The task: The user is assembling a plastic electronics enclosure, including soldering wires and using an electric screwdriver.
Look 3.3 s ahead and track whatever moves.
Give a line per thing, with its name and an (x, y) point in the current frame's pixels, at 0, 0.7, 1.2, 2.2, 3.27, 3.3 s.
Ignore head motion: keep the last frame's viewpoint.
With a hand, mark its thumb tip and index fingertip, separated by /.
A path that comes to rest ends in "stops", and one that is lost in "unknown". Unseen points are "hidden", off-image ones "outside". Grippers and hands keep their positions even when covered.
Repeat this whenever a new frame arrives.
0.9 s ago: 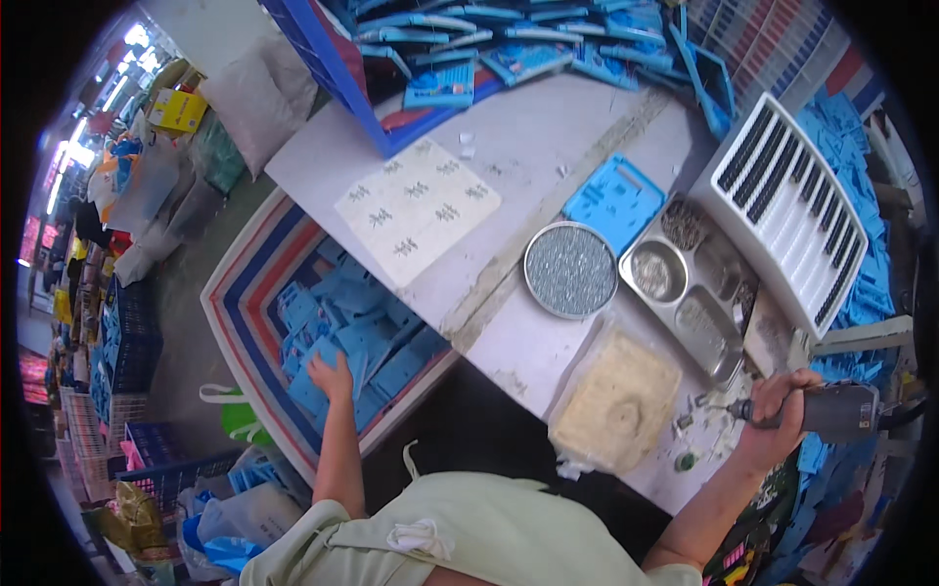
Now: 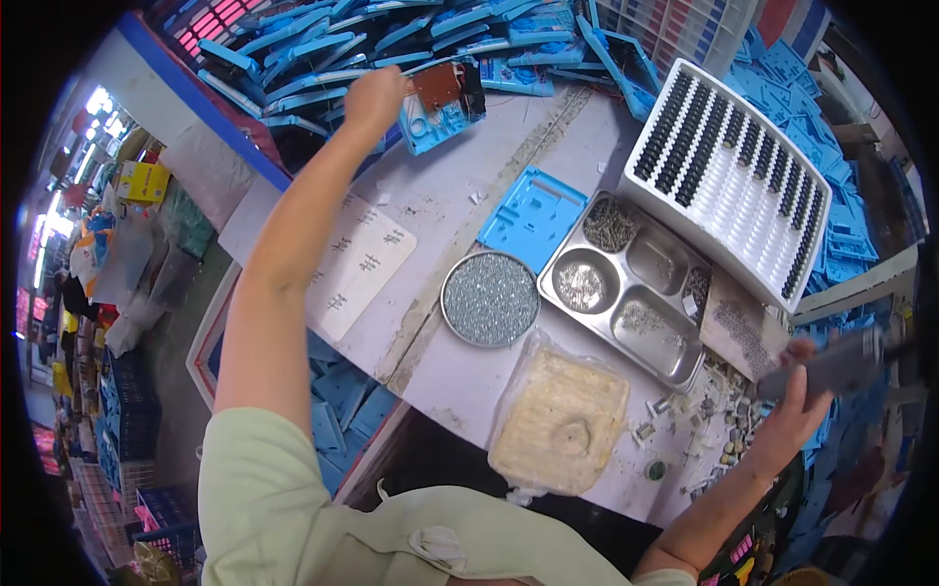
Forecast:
blue enclosure with brown circuit board: (440, 105) (577, 429) (565, 428) (540, 420) stops
gray electric screwdriver: (829, 366) (796, 341) (766, 320) stops
left hand: (401, 82)/(395, 84) (507, 436)/(507, 377) (508, 448)/(514, 392) stops
right hand: (802, 369)/(832, 341) (614, 414)/(614, 405) (604, 420)/(615, 420) (600, 414)/(605, 408) (594, 418)/(596, 412) (593, 420)/(594, 413)

